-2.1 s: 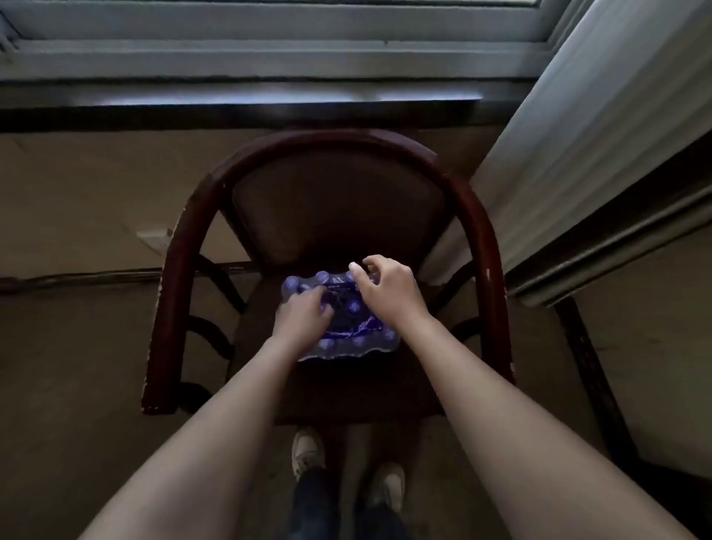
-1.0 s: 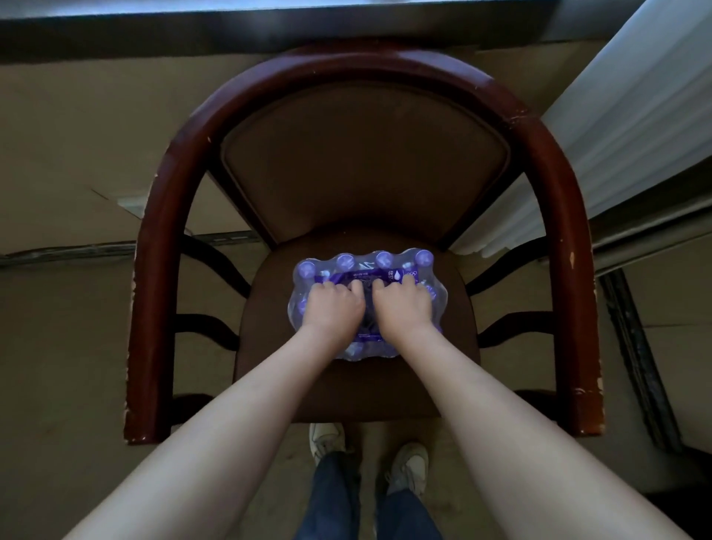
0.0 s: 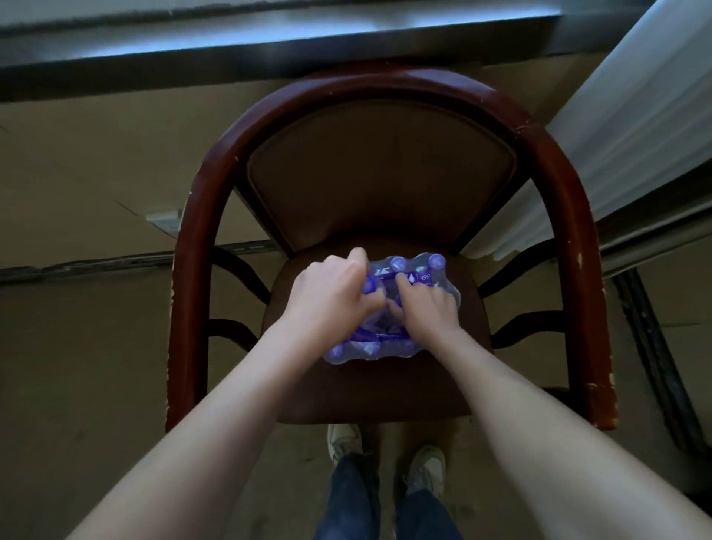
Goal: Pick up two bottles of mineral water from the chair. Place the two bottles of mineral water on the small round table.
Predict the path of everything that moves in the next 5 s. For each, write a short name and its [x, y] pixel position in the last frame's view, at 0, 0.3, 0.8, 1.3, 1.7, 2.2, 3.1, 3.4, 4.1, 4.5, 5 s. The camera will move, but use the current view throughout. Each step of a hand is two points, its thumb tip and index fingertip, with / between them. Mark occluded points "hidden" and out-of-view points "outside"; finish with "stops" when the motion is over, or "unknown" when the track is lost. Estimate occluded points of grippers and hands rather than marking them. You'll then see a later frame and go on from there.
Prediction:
water bottle with purple cap and label: [365, 306] [365, 311] [225, 508] hidden hidden hidden outside outside outside outside outside
water bottle with purple cap and label: hidden [403, 308] [334, 484] hidden hidden hidden outside outside outside outside outside
left hand: [379, 284]/[359, 271] [376, 277]/[353, 269] [298, 337]/[259, 327] outside unknown
right hand: [388, 294]/[397, 278] [399, 282]/[411, 273] [356, 304]/[390, 318] outside unknown

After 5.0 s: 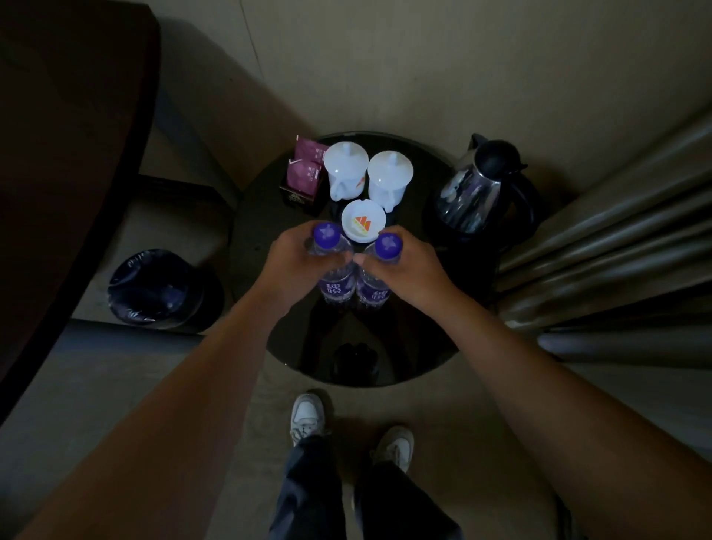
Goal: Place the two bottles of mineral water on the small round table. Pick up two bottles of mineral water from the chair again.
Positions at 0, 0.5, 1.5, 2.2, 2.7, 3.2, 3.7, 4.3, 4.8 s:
water bottle with purple cap and label: [334, 268] outside [331, 62] [328, 76] [330, 60] [328, 32] hidden hidden hidden
water bottle with purple cap and label: [378, 272] [395, 166] [367, 83] [363, 78] [363, 65] [381, 42] hidden hidden hidden
left hand: [351, 258]/[343, 231] outside [354, 77]/[353, 66] [344, 87]/[343, 73] [343, 85]/[337, 58] [529, 183]/[513, 159] unknown
right hand: [354, 258]/[369, 244] [395, 141]/[405, 166] [369, 88]/[379, 98] [354, 85]/[371, 84] [362, 72]/[375, 80] [566, 163]/[566, 196] unknown

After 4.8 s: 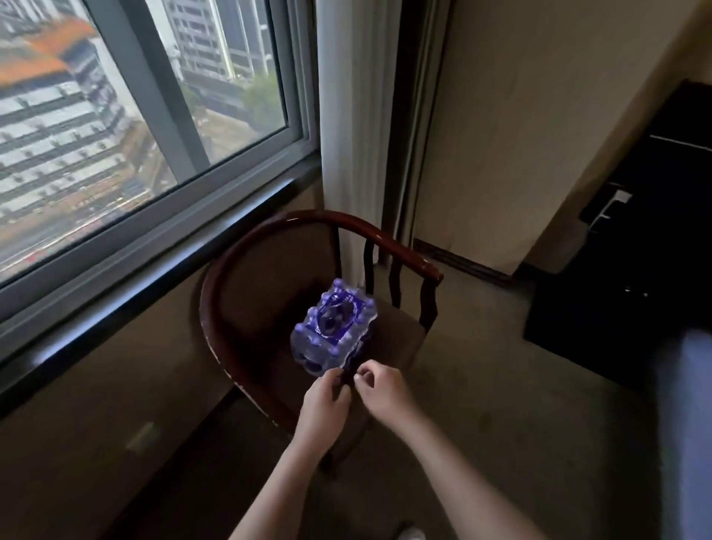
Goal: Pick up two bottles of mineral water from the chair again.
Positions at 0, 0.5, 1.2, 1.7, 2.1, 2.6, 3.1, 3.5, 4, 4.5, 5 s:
water bottle with purple cap and label: hidden hidden hidden hidden hidden hidden hidden [331, 314] [330, 301] [322, 369] outside
water bottle with purple cap and label: hidden hidden hidden hidden hidden hidden hidden hidden [335, 293] [312, 338] outside
left hand: [349, 387]/[347, 371] [344, 302]/[338, 289] [334, 310]/[326, 309] [330, 315]/[331, 311] [335, 321]/[327, 319] [327, 317]/[322, 321] [330, 320]/[323, 321] [332, 311]/[324, 309] [333, 299]/[323, 297] [313, 361]/[306, 370] outside
right hand: [355, 379]/[355, 380] [342, 293]/[341, 289] [332, 310]/[328, 314] [330, 311]/[329, 312] [324, 315]/[325, 315] [326, 314]/[326, 313] [333, 318]/[336, 317] [330, 306]/[329, 300] [323, 287]/[330, 280] [289, 326]/[292, 314] outside

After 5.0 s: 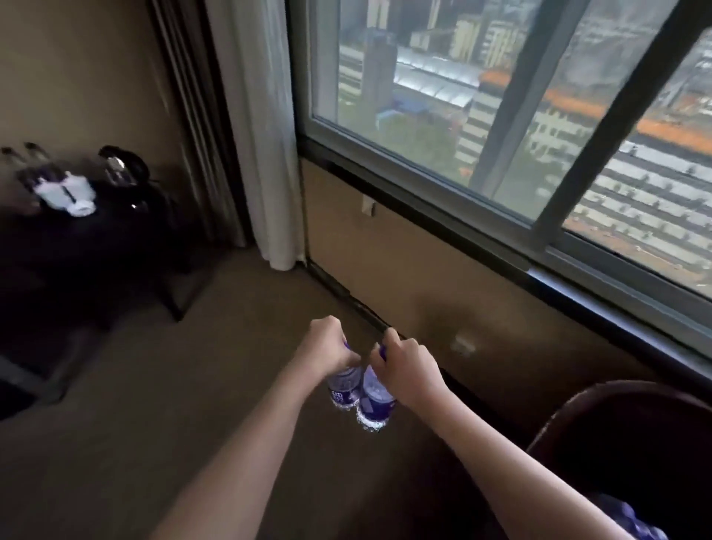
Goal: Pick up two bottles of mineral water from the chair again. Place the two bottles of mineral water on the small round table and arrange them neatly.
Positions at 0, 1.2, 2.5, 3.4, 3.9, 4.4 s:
water bottle with purple cap and label: [346, 382] [47, 191] [59, 196] [59, 195] [30, 141] [30, 98]
water bottle with purple cap and label: [377, 394] [68, 184] [86, 187] [83, 186] [87, 185] [68, 111]
left hand: [356, 359]/[340, 355] [50, 180]/[42, 178] [64, 186]/[58, 184] [64, 185]/[62, 185] [31, 129]/[31, 129] [30, 86]/[27, 86]
right hand: [375, 347]/[391, 352] [57, 169]/[63, 168] [81, 182]/[83, 179] [71, 185]/[83, 182] [78, 182]/[85, 182] [59, 102]/[66, 106]

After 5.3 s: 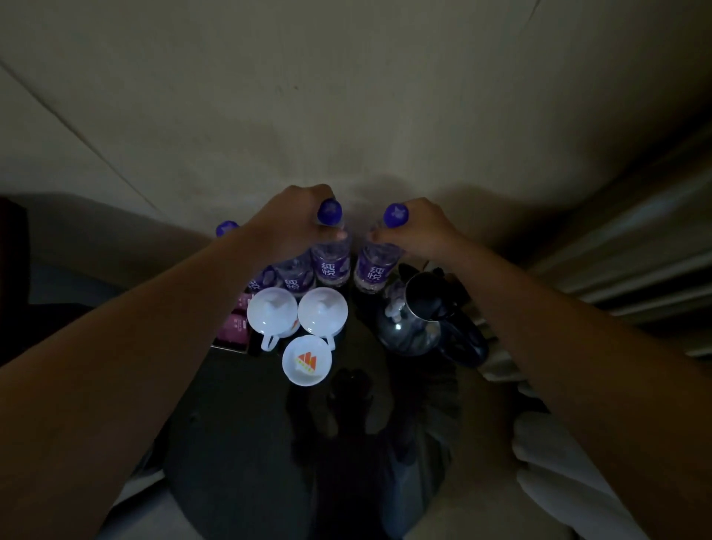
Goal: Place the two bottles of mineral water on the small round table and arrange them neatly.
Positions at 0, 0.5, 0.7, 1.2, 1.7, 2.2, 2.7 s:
water bottle with purple cap and label: [379, 252] [372, 257] [371, 258] [366, 260] [361, 268] [362, 262] [362, 261]
left hand: [343, 236]/[329, 212] [340, 250]/[324, 226] [342, 253]/[329, 229] [332, 245]/[323, 217] [236, 249]/[243, 223] [296, 243]/[299, 214] [297, 241]/[298, 221]
right hand: [369, 239]/[387, 241] [356, 251]/[372, 248] [354, 255]/[373, 250] [353, 248]/[367, 244] [313, 235]/[319, 225] [346, 252]/[378, 236] [368, 254]/[378, 236]

